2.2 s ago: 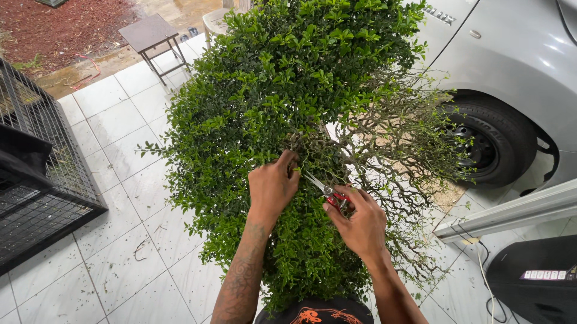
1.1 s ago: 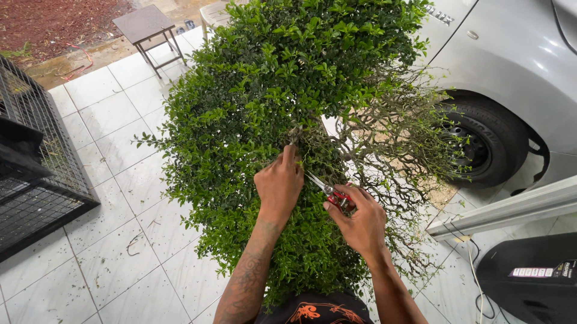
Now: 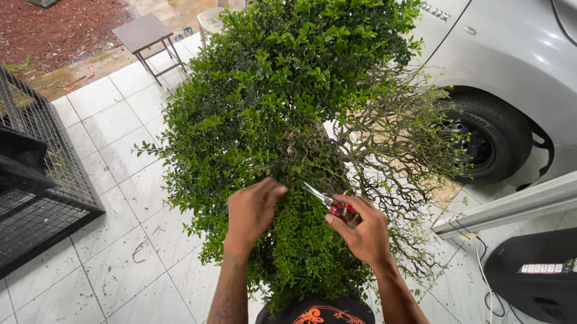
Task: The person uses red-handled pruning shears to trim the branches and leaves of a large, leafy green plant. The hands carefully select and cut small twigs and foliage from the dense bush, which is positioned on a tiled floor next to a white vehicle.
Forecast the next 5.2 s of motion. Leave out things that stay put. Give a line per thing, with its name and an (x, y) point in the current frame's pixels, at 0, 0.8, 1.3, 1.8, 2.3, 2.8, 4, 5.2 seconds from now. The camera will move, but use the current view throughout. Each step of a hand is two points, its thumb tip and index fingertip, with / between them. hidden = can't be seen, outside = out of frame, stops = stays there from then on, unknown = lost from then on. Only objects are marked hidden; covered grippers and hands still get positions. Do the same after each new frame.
red-handled pruning shears: (334, 205) (322, 196) (323, 199) (321, 167) (303, 168) (302, 161) (293, 147) (293, 148)
left hand: (282, 188)/(282, 192) (272, 162)/(269, 177) (248, 161)/(255, 169) (275, 156)/(273, 154) (276, 157)/(276, 156) (278, 157)/(276, 151) (259, 152)/(267, 153) (260, 154)/(267, 156)
right hand: (329, 216)/(334, 200) (316, 207)/(325, 190) (318, 213)/(326, 193) (315, 176)/(325, 155) (298, 176)/(309, 161) (295, 171)/(308, 154) (292, 156)/(294, 141) (291, 156)/(292, 140)

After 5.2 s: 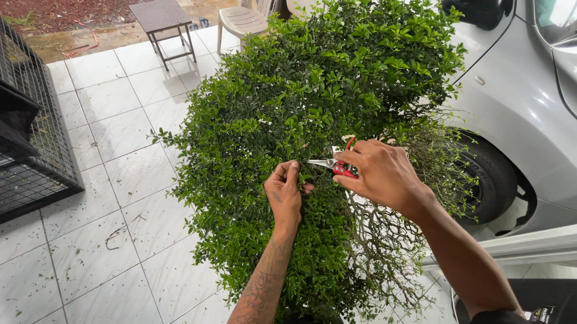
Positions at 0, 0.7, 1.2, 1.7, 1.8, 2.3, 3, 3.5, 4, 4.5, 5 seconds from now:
red-handled pruning shears: (338, 167) (333, 164) (336, 164) (333, 166) (336, 166) (338, 163) (339, 164) (339, 163) (334, 160) (339, 154) (369, 164)
right hand: (337, 174)/(338, 158) (335, 174)/(335, 157) (336, 173)/(337, 155) (333, 176)/(333, 160) (338, 177)/(337, 159) (336, 173)/(340, 155) (336, 175)/(342, 157) (336, 171)/(340, 156) (332, 170)/(334, 153) (339, 164)/(338, 142) (366, 178)/(370, 154)

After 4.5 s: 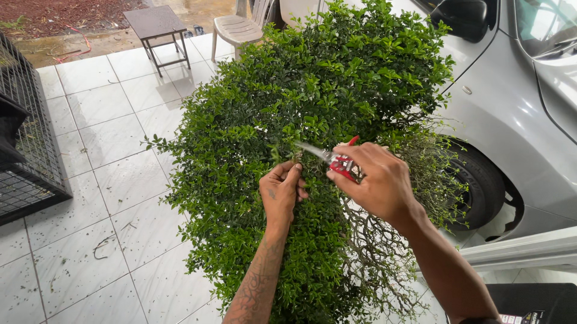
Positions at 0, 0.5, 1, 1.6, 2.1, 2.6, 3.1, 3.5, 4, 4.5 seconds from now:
red-handled pruning shears: (335, 161) (365, 172) (359, 181) (376, 190) (381, 204) (383, 211) (376, 210) (362, 182) (342, 179) (340, 180)
left hand: (299, 165)/(299, 164) (293, 162)/(299, 170) (304, 163)/(304, 169) (298, 157)/(295, 155) (296, 162)/(295, 158) (302, 162)/(301, 155) (295, 165)/(293, 157) (312, 167)/(298, 158) (308, 170)/(294, 149) (308, 168)/(294, 149)
right hand: (335, 171)/(334, 150) (362, 185)/(365, 161) (357, 192)/(362, 172) (374, 204)/(379, 182) (378, 217)/(382, 196) (378, 223)/(383, 202) (372, 223)/(378, 200) (358, 193)/(364, 171) (334, 190)/(343, 174) (332, 189)/(341, 174)

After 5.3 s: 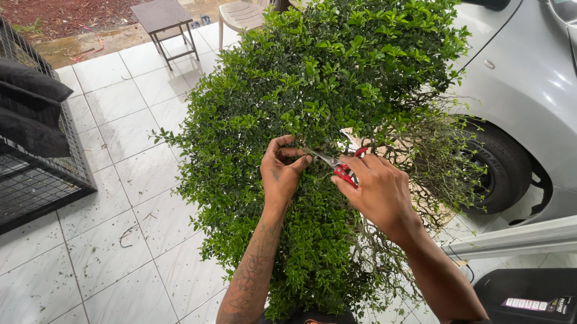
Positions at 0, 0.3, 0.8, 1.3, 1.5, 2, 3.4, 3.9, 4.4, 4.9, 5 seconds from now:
red-handled pruning shears: (341, 167) (346, 169) (338, 165) (345, 164) (348, 167) (362, 175) (340, 172) (335, 169) (335, 167) (345, 177) (343, 175)
left hand: (309, 154)/(294, 137) (310, 156)/(295, 137) (312, 157)/(296, 139) (305, 151)/(300, 142) (303, 148)/(303, 145) (296, 148)/(297, 148) (311, 165)/(303, 156) (308, 165)/(300, 157) (308, 163)/(300, 155) stops
right hand: (337, 176)/(342, 161) (340, 176)/(349, 160) (333, 174)/(342, 158) (340, 175)/(347, 156) (342, 180)/(349, 160) (357, 187)/(364, 167) (332, 182)/(348, 171) (328, 183)/(344, 169) (329, 178)/(345, 167) (335, 189)/(358, 178) (336, 187)/(355, 174)

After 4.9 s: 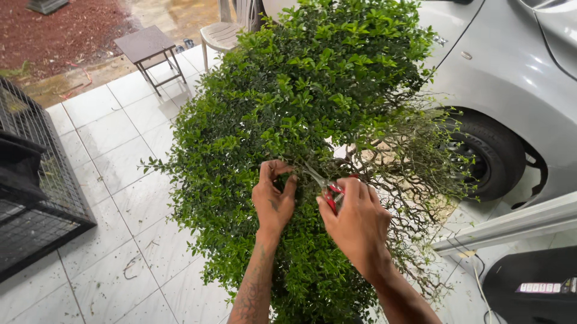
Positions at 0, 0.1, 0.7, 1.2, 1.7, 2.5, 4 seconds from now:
right hand: (320, 200)/(341, 187) (320, 198)/(338, 183) (313, 192)/(329, 182) (315, 188)/(329, 180) (323, 201)/(340, 189) (324, 206)/(341, 196) (328, 196)/(339, 186)

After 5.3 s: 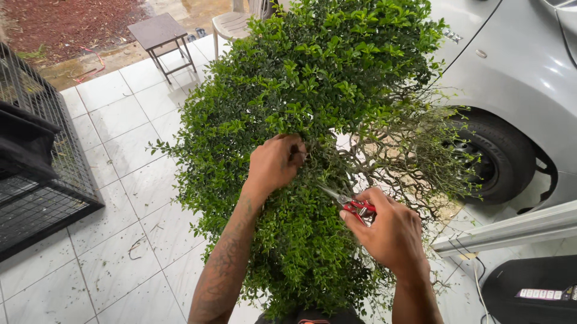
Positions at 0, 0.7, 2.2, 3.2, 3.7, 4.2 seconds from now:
red-handled pruning shears: (350, 204) (355, 227) (323, 188) stops
left hand: (290, 159)/(301, 156) (257, 162)/(265, 163) (288, 174)/(291, 165) (289, 162)/(293, 167) stops
right hand: (345, 216)/(359, 203) (346, 239)/(354, 222) (319, 198)/(330, 186) (316, 197)/(330, 184) (313, 195)/(328, 182) (312, 195)/(326, 183)

